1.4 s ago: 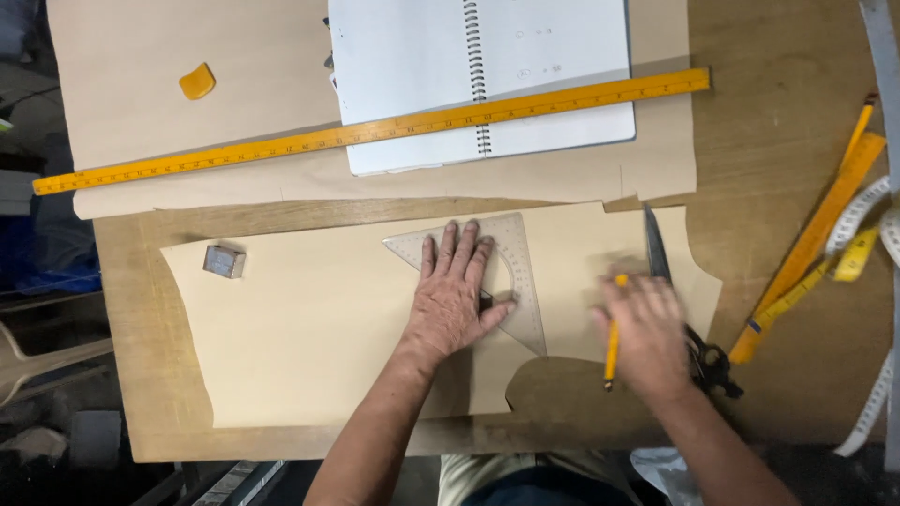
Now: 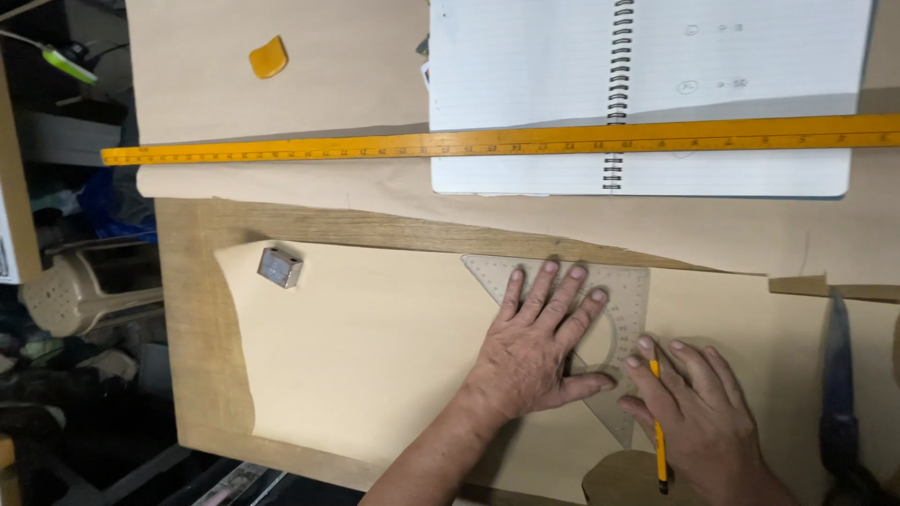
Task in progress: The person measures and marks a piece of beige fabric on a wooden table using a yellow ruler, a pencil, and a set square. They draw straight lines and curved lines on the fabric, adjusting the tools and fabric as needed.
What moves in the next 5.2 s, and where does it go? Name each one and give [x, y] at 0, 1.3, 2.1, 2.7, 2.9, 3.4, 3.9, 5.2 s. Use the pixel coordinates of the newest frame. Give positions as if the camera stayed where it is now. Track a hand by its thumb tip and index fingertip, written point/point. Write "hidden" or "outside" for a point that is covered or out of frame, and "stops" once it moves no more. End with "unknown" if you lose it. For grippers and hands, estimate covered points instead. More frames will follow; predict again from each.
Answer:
yellow pencil with dark eraser end: [658, 419] [716, 374] [695, 357] outside [738, 499] [669, 484] [402, 369] [434, 305]
clear plastic set square: [588, 323] [586, 320] [583, 321] [585, 328] [583, 333] [425, 367] [340, 344] [301, 313]
small metal block weight: [280, 267] [280, 267] [280, 267] [280, 267] [280, 267] [280, 267] [274, 262] [440, 268]
left hand: [611, 386]/[605, 291] [616, 384]/[609, 289] [613, 387]/[606, 291] [615, 386]/[604, 292] [617, 387]/[604, 293] [414, 386]/[382, 344] [281, 279]/[253, 246] [283, 301]/[265, 261]
right hand: [620, 398]/[631, 363] [686, 343]/[681, 308] [666, 328]/[664, 294] outside/[731, 482] [710, 477]/[700, 423] [648, 453]/[648, 419] [373, 368]/[397, 318] [427, 291]/[435, 260]

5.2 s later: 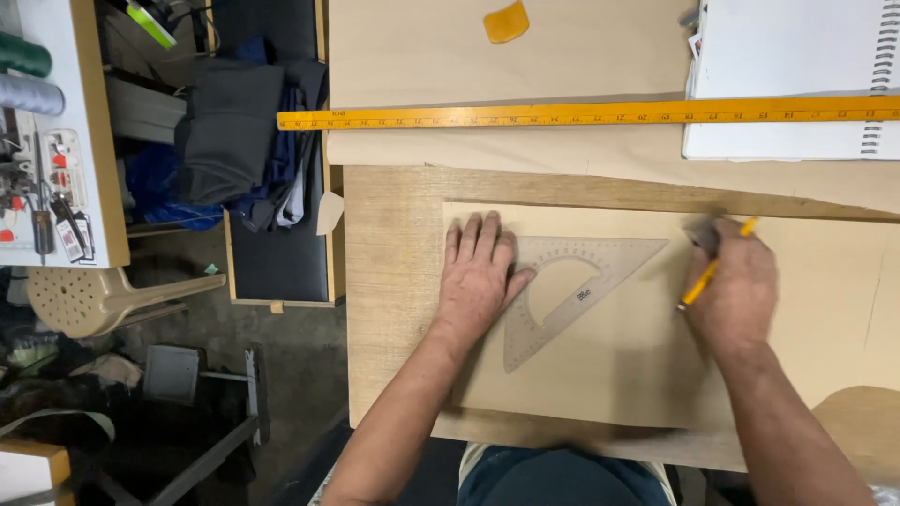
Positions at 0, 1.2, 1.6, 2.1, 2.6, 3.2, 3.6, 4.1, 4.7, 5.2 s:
yellow pencil with dark eraser end: [714, 267] [503, 280] [500, 283] [504, 286] [502, 275] [506, 266] [508, 264] [505, 366] [465, 353] [477, 423]
clear plastic set square: [560, 282] [571, 259] [569, 257] [570, 259] [570, 257] [571, 256] [572, 255] [574, 256] [570, 301] [568, 309]
small metal block weight: [706, 233] [746, 247] stops
left hand: [535, 272]/[509, 233] [515, 303]/[512, 272] [518, 310]/[505, 272] [516, 310]/[508, 274] [516, 298]/[506, 261] [518, 287]/[509, 252] [518, 284]/[512, 251] [513, 383]/[506, 379] [472, 373]/[467, 336] [484, 439]/[484, 405]
right hand: [700, 255]/[717, 224] [555, 300]/[623, 240] [556, 298]/[624, 239] [561, 299]/[626, 238] [558, 299]/[625, 238] [558, 297]/[626, 239] [559, 296]/[626, 240] [561, 297]/[627, 238] [555, 349]/[620, 289] [555, 360]/[620, 301]

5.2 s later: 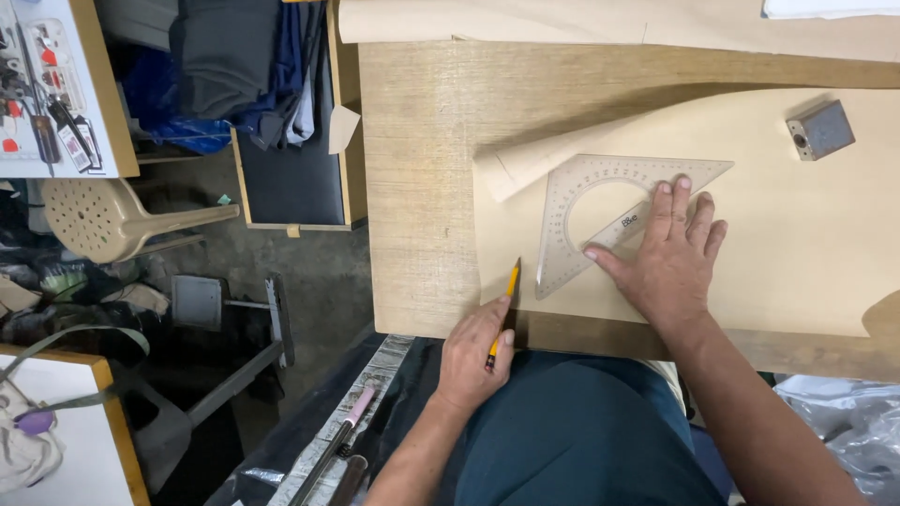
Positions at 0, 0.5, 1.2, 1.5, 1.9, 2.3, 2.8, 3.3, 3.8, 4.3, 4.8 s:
yellow pencil with dark eraser end: [503, 315] [523, 296] [524, 304] [610, 258] [836, 256] outside outside [852, 283] [635, 262] [560, 270] [563, 278]
clear plastic set square: [602, 205] [604, 203] [602, 207] [615, 195] [616, 200] [701, 205] [757, 211] [691, 220] stops
yellow and white tape measure: hidden hidden hidden outside outside outside outside [856, 236] [696, 260] [609, 316] [610, 323]
left hand: [511, 330]/[511, 297] [531, 309]/[531, 280] [534, 323]/[540, 293] [616, 294]/[625, 259] [658, 284]/[636, 229] [746, 282]/[730, 226] [822, 290]/[834, 246] [763, 312]/[752, 309] [509, 159]/[501, 154] [490, 148]/[500, 118] [503, 144]/[483, 106]
right hand: [588, 254]/[665, 189] [585, 253]/[665, 187] [588, 250]/[664, 184] [673, 249]/[690, 209] [874, 274]/[859, 247] outside outside [848, 295]/[825, 305] [651, 279]/[658, 263] [571, 293]/[573, 271] [557, 289]/[555, 289]

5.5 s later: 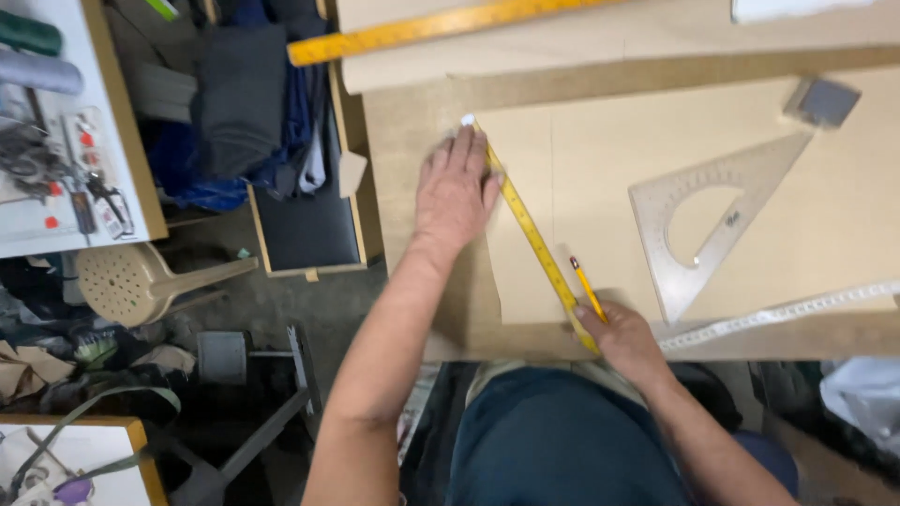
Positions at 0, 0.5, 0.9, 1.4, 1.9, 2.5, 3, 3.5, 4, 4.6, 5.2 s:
yellow pencil with dark eraser end: [592, 297] [581, 300] [641, 291] [607, 306] [602, 305] [606, 322] [599, 320] [646, 333] [740, 317] [791, 299] [726, 274]
clear plastic set square: [702, 215] [702, 215] [702, 215] [702, 215] [702, 215] [702, 215] [702, 215] [702, 218] [803, 209] [854, 196] [865, 200]
yellow and white tape measure: [633, 349] [643, 353] [608, 358] [611, 361] [614, 362] [615, 363] [623, 364] [633, 369] [671, 380] outside outside
left hand: [504, 178]/[482, 136] [509, 207]/[481, 136] [508, 208]/[480, 137] [508, 208]/[480, 136] [508, 207]/[480, 136] [507, 206]/[481, 136] [507, 207]/[481, 137] [511, 211]/[484, 139] [514, 212]/[485, 141] [641, 194]/[628, 134] [632, 185]/[640, 125]
right hand: [575, 308]/[574, 325] [571, 310]/[579, 329] [626, 283]/[597, 291] [581, 289]/[569, 277] [579, 287]/[569, 274] [587, 299]/[579, 285] [581, 296]/[572, 294] [638, 309]/[639, 289] [718, 301]/[755, 268] [770, 281]/[813, 249] [711, 293]/[717, 269]

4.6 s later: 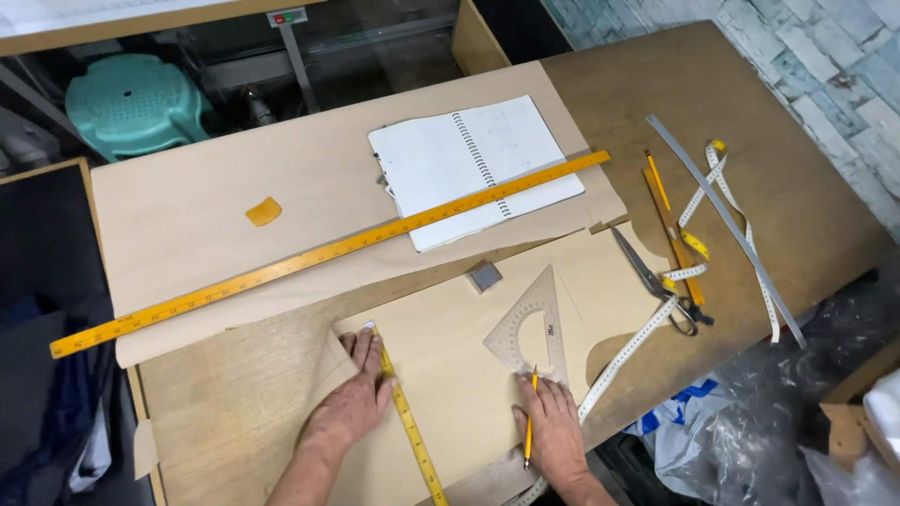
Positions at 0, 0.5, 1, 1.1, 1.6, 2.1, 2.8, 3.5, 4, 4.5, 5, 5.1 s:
yellow pencil with dark eraser end: [530, 419] [485, 418] [434, 468] [439, 465] [441, 471] [453, 461] [444, 442] [445, 454] [459, 453] [545, 397] [622, 341] [622, 349]
clear plastic set square: [534, 335] [539, 335] [539, 335] [539, 335] [539, 335] [539, 335] [539, 335] [539, 335] [539, 335] [552, 318] [627, 273] [627, 274]
yellow and white tape measure: [584, 410] [592, 405] [573, 431] [540, 466] [507, 486] [495, 489] [494, 495] [496, 498] [511, 493] [598, 422] [678, 350] [689, 352]
left hand: [395, 380]/[375, 340] [392, 374]/[380, 332] [388, 372]/[376, 332] [387, 368]/[377, 328] [384, 370]/[372, 329] [381, 374]/[371, 331] [387, 380]/[372, 334] [388, 380]/[373, 333] [386, 384]/[373, 334] [460, 408]/[450, 358] [561, 325]/[540, 286] [564, 314]/[545, 275]
right hand: [514, 410]/[522, 378] [483, 437]/[475, 416] [436, 483]/[434, 452] [432, 486]/[437, 447] [434, 487]/[449, 469] [442, 466]/[439, 478] [431, 431]/[420, 419] [431, 440]/[423, 428] [448, 438]/[444, 419] [526, 393]/[537, 365] [602, 342]/[613, 314] [602, 348]/[609, 319]

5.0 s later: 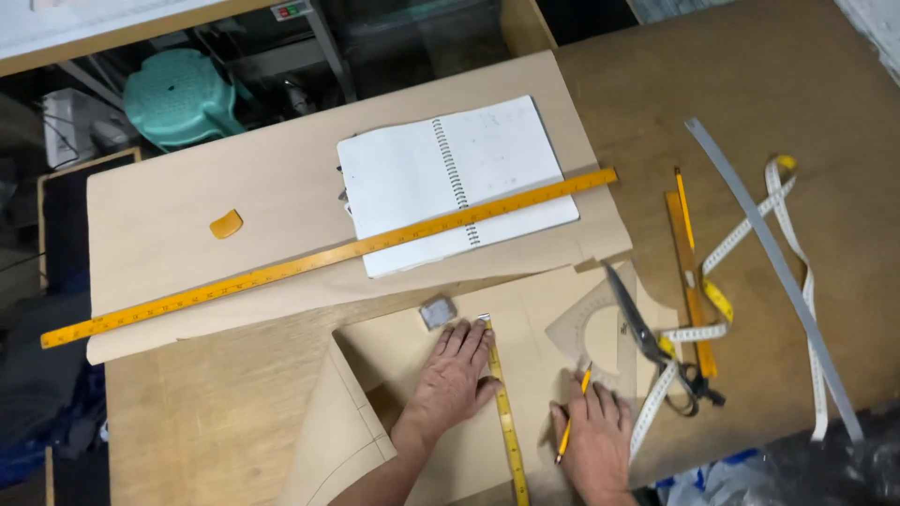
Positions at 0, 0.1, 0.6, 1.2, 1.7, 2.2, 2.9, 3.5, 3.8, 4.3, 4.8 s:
yellow pencil with dark eraser end: [574, 415] [576, 423] [557, 411] [565, 409] [577, 400] [590, 380] [588, 390] [586, 395] [580, 378] stops
clear plastic set square: [602, 330] [604, 329] [605, 329] [599, 317] [601, 302] stops
yellow and white tape measure: [636, 443] [652, 447] [662, 421] [645, 450] [638, 457] [646, 441] [646, 445] stops
left hand: [503, 384]/[490, 333] [512, 370]/[500, 319] [522, 342]/[510, 294] [516, 341]/[503, 293] [530, 348]/[516, 299] [528, 349]/[515, 299] [525, 352]/[515, 302] [531, 364]/[516, 300] stops
right hand: [551, 410]/[570, 380] [553, 416]/[568, 383] [542, 403]/[540, 370] [553, 396]/[543, 368] [564, 388]/[560, 366] [578, 368]/[570, 348] [573, 378]/[561, 362] [570, 383]/[562, 364] [564, 369]/[557, 351] stops

